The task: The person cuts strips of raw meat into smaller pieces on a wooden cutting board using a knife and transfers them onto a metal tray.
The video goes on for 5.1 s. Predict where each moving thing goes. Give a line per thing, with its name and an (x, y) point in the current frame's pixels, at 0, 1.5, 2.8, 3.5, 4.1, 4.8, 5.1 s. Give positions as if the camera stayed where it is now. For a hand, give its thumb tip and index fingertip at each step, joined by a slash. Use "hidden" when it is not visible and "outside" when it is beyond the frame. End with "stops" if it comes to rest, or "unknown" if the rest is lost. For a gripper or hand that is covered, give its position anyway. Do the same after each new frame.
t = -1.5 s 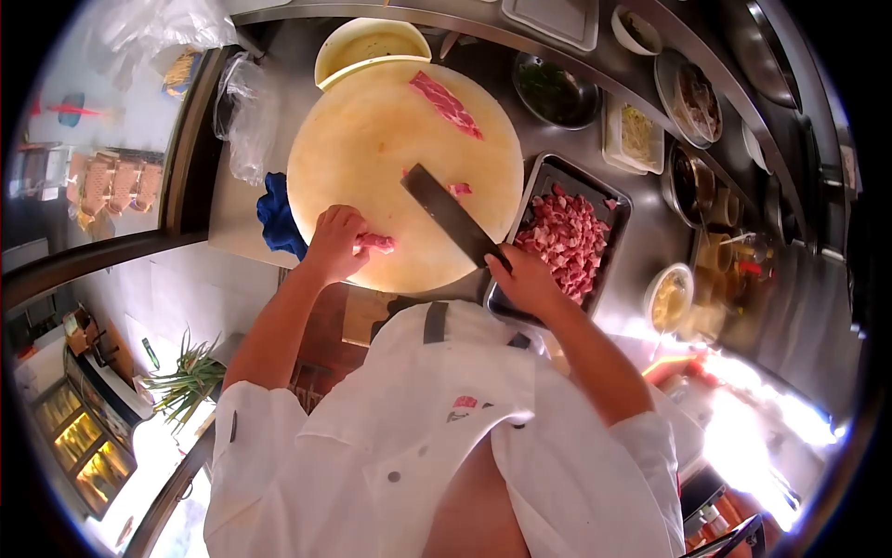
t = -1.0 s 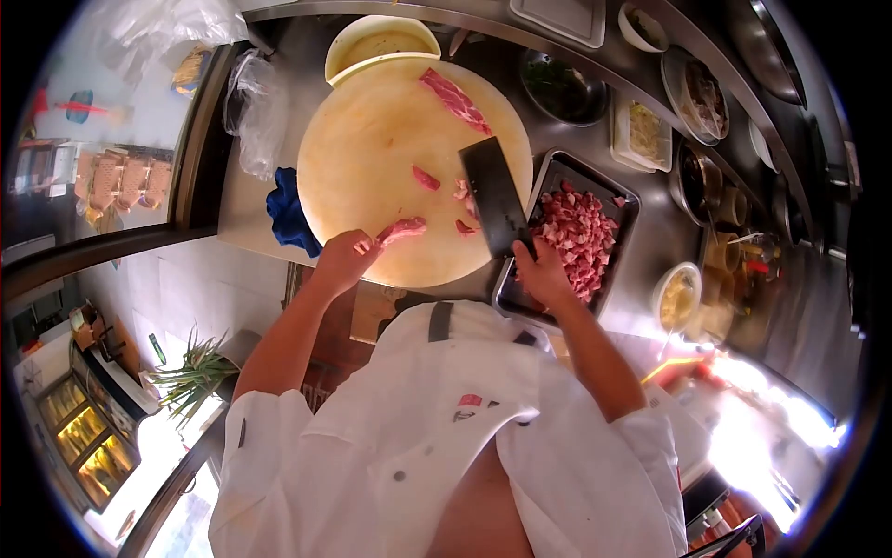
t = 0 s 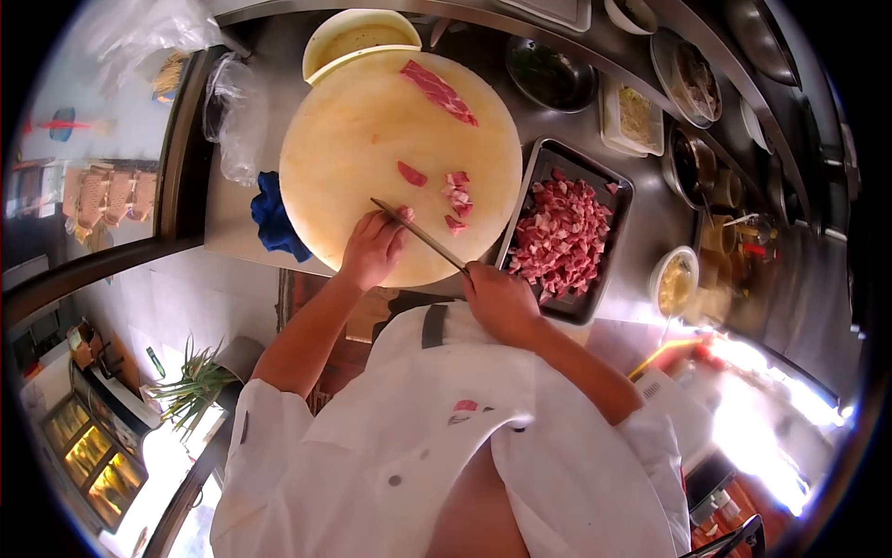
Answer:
dark steel cleaver: (420, 234) (369, 206) (369, 227) (392, 253) (356, 211) (368, 269) (365, 264)
thin strip of raw meat: (394, 227) (397, 233) (392, 250) (388, 249) (388, 247) hidden hidden
left hand: (400, 233)/(408, 217) (394, 247)/(397, 235) (392, 254)/(395, 245) (392, 263)/(395, 251) (391, 263)/(391, 253) (380, 194)/(385, 182) (406, 175)/(411, 168)
right hand: (467, 280)/(476, 281) (433, 253)/(434, 242) (431, 273)/(433, 263) (455, 302)/(458, 294) (395, 266)/(407, 262) (411, 296)/(418, 289) (414, 297)/(422, 292)

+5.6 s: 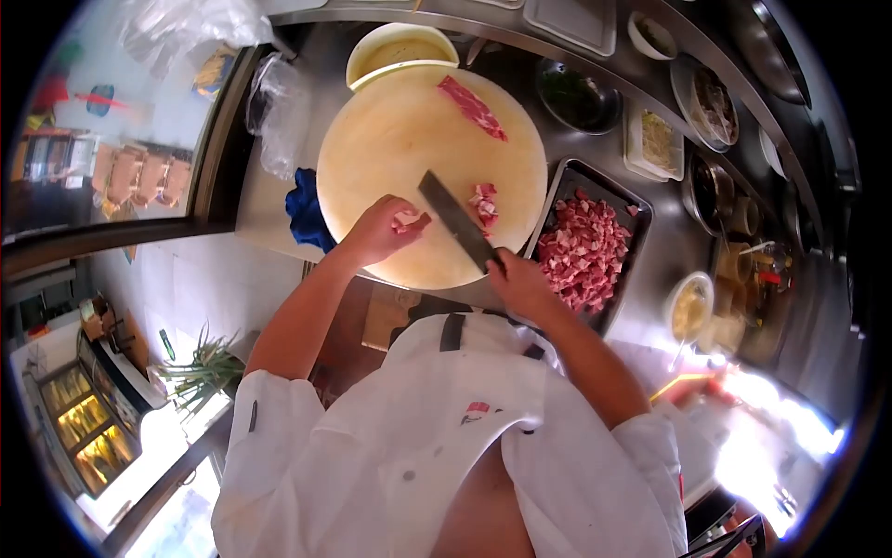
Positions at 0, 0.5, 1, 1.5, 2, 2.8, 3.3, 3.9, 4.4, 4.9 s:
dark steel cleaver: (454, 219) (411, 232) (399, 227) (538, 247) (533, 226) (657, 303) (678, 334) (598, 290) (551, 243) (523, 216)
large marbled strip of raw meat: (472, 107) (472, 107) (472, 107) (472, 107) (472, 107) (472, 107) (472, 107) (473, 112) (423, 143) (429, 202)
small pile of diced meat: (482, 205) (482, 205) (482, 205) (482, 205) (483, 209) (593, 246) hidden hidden hidden hidden
left hand: (417, 231)/(413, 217) (404, 237)/(413, 224) (403, 238)/(404, 230) (387, 227)/(383, 214) (481, 222)/(461, 178) (607, 262)/(610, 233) (608, 225)/(608, 221) (454, 101)/(465, 87) (426, 122)/(429, 135) (401, 251)/(414, 231)
right hand: (491, 265)/(497, 263) (463, 268)/(471, 267) (463, 261)/(462, 254) (564, 300)/(566, 295) (533, 269)/(537, 281) (639, 350)/(630, 360) (660, 368)/(654, 375) (588, 339)/(581, 350) (553, 295)/(554, 297) (533, 272)/(536, 280)

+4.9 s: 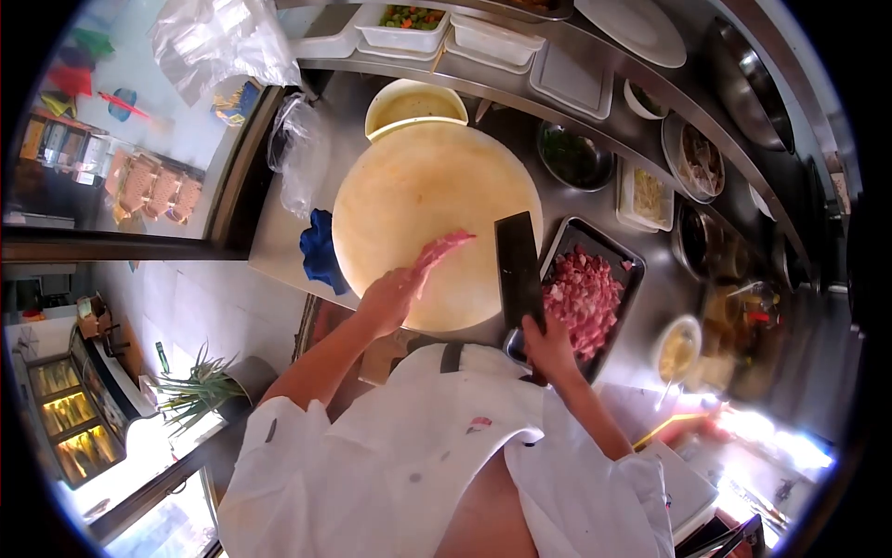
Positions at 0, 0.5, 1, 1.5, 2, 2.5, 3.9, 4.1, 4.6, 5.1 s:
dark steel cleaver: (519, 269) (528, 288) (527, 290) (514, 267) (470, 260) (482, 266) (432, 241) (426, 236) (427, 240) (420, 232)
left hand: (407, 295)/(420, 278) (426, 269)/(415, 263) (442, 260)/(448, 241) (426, 263)/(428, 247) (418, 252)/(411, 229) (403, 232)/(400, 215) (423, 256)/(427, 245) stops
right hand: (525, 319)/(528, 327) (529, 333)/(531, 342) (530, 333)/(531, 336) (528, 314)/(533, 316) (496, 302)/(505, 305) (508, 310)/(514, 310) (460, 286)/(467, 282) (456, 283)/(464, 280) (459, 289)/(468, 287) (453, 283)/(461, 281)

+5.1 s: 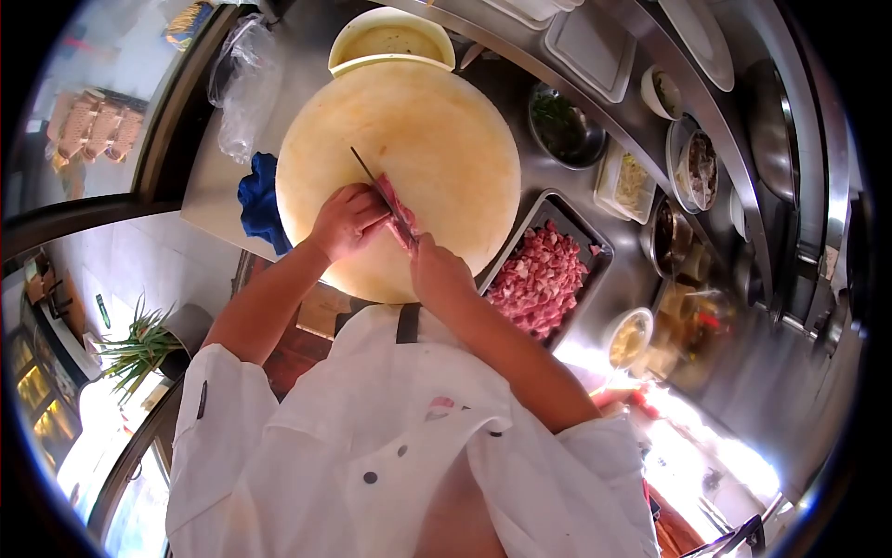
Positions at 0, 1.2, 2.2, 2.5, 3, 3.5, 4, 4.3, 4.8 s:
dark steel cleaver: (382, 193) (455, 285) (430, 236) (434, 236) (421, 237) (395, 205) (461, 233) (452, 239) (441, 236)
large marbled strip of raw meat: (399, 219) (405, 229) (393, 222) (394, 221) (392, 219) (390, 215) (422, 242) (403, 246) (388, 236)
left hand: (382, 220)/(390, 212) (378, 224)/(383, 210) (407, 265)/(412, 258) (397, 264)/(403, 255) (409, 266)/(425, 259) (403, 266)/(414, 257) (398, 238)/(405, 234) (370, 248)/(383, 241) (411, 272)/(428, 264)
right hand: (416, 257)/(425, 254) (495, 341)/(501, 336) (466, 282)/(476, 283) (467, 279)/(478, 282) (451, 287)/(459, 290) (426, 256)/(435, 257) (482, 286)/(490, 285) (472, 295)/(480, 299) (467, 287)/(475, 288)

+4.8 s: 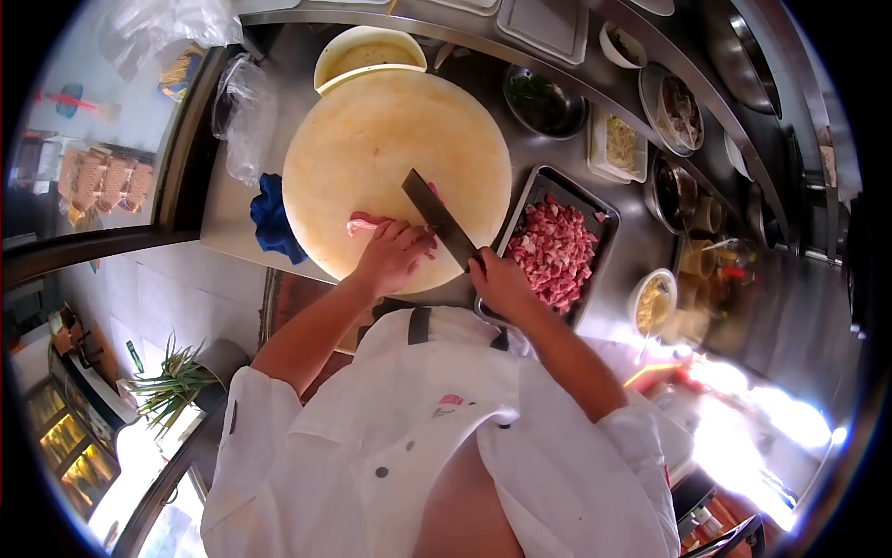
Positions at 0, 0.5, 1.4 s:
dark steel cleaver: (439, 219) (435, 220) (461, 210)
left hand: (416, 258)/(430, 246) (416, 255)/(427, 244) (408, 238)/(407, 225)

